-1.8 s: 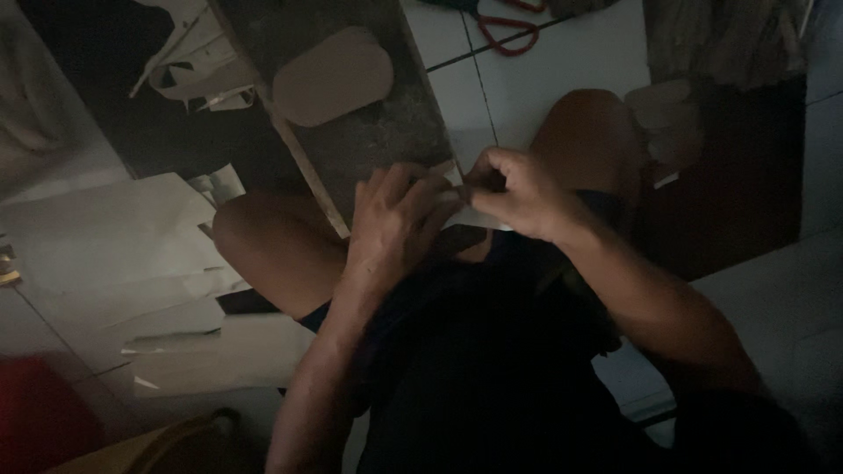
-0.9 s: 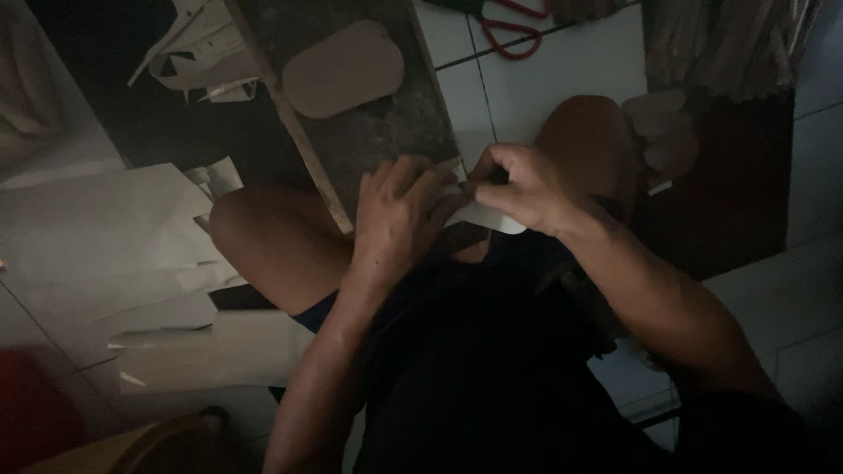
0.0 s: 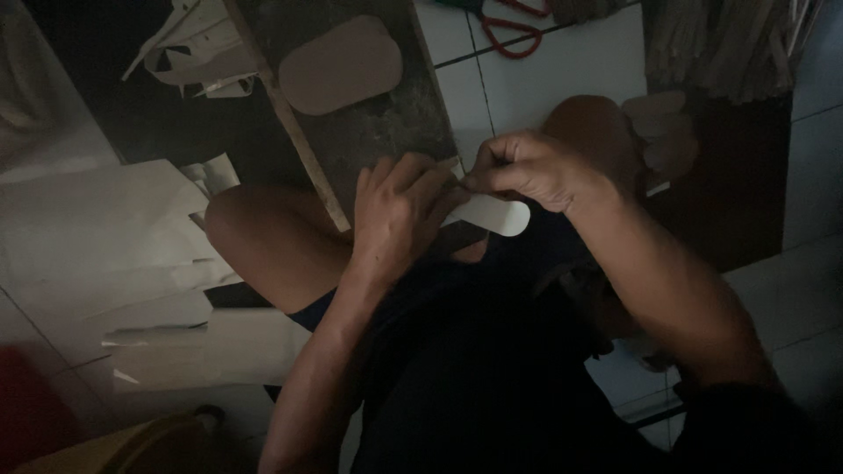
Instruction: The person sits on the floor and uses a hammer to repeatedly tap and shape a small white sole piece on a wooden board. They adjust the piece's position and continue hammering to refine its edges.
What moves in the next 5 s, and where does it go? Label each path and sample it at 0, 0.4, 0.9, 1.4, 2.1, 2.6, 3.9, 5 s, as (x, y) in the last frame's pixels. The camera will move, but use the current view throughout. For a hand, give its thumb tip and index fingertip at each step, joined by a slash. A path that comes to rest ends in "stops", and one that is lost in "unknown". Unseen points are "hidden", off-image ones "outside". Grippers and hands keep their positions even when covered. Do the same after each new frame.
small white sole piece: (483, 211) (485, 217) (485, 213) (484, 215) (479, 215) (474, 217) (467, 219) (458, 221)

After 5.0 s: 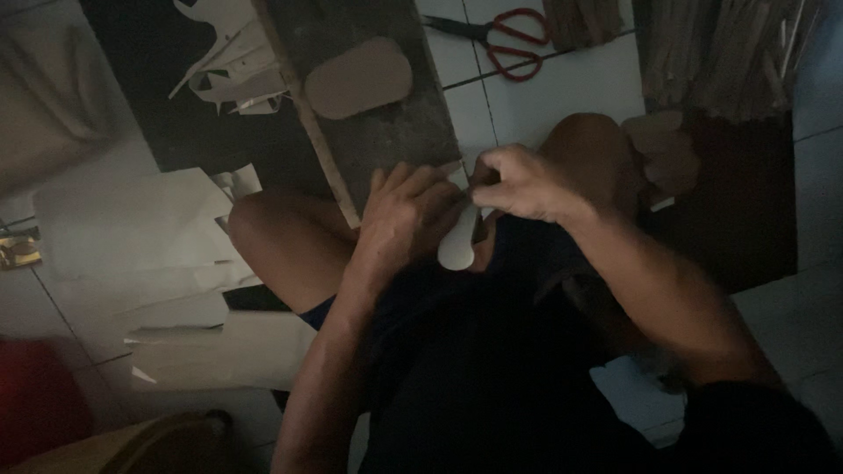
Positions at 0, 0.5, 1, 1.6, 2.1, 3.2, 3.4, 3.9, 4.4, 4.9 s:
small white sole piece: (461, 232) (458, 233) (452, 232) (446, 231) (447, 230) (453, 223) (454, 222) (457, 213) stops
left hand: (451, 211)/(454, 190) (454, 209)/(452, 194) (456, 207)/(450, 196) (453, 209)/(452, 197) (453, 213)/(450, 202) (451, 221)/(454, 205) (441, 225)/(459, 207) (446, 214)/(453, 195) stops
right hand: (474, 197)/(480, 194) (474, 198)/(481, 197) (471, 192)/(474, 194) (471, 193)/(474, 195) (471, 196)/(475, 197) (466, 195)/(483, 196) (470, 202)/(488, 199) (456, 179)/(456, 193) (461, 177)/(459, 192) (462, 167)/(462, 186)

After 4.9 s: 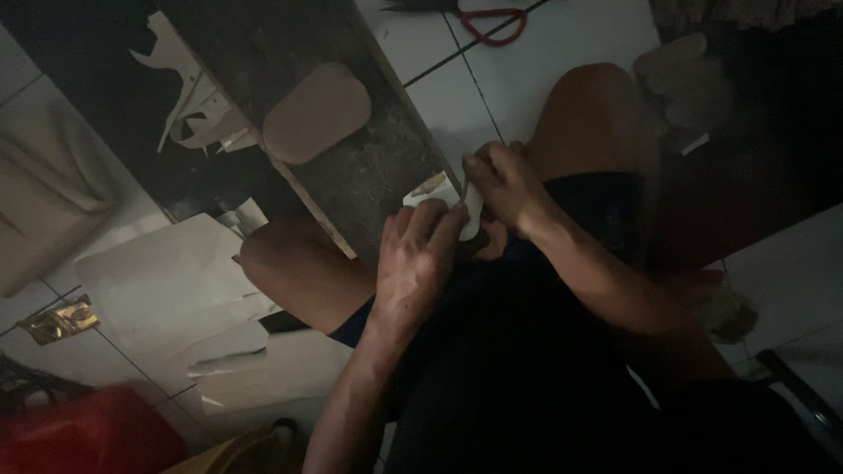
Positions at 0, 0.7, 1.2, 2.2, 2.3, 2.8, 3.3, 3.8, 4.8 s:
small white sole piece: (470, 208) (473, 224) (482, 223) (478, 226) stops
left hand: (458, 233)/(461, 208) (468, 239)/(450, 212) (454, 225)/(451, 208) (451, 218)/(446, 207) (450, 220)/(443, 208) (451, 222)/(442, 211) stops
right hand: (470, 155)/(475, 171) (470, 209)/(471, 198) (468, 205)/(476, 200) (474, 207)/(478, 202) (472, 206)/(473, 199) (475, 206)/(478, 200) (470, 206)/(472, 196) (468, 205)/(476, 200) (462, 201)/(469, 196)

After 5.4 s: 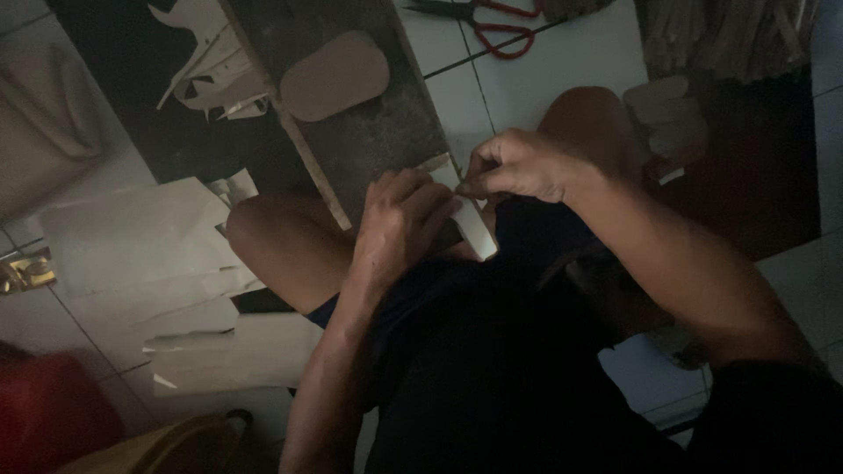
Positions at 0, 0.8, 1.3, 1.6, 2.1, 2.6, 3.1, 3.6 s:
small white sole piece: (473, 224) (466, 227) (461, 225) (456, 223) (454, 225) (449, 224) stops

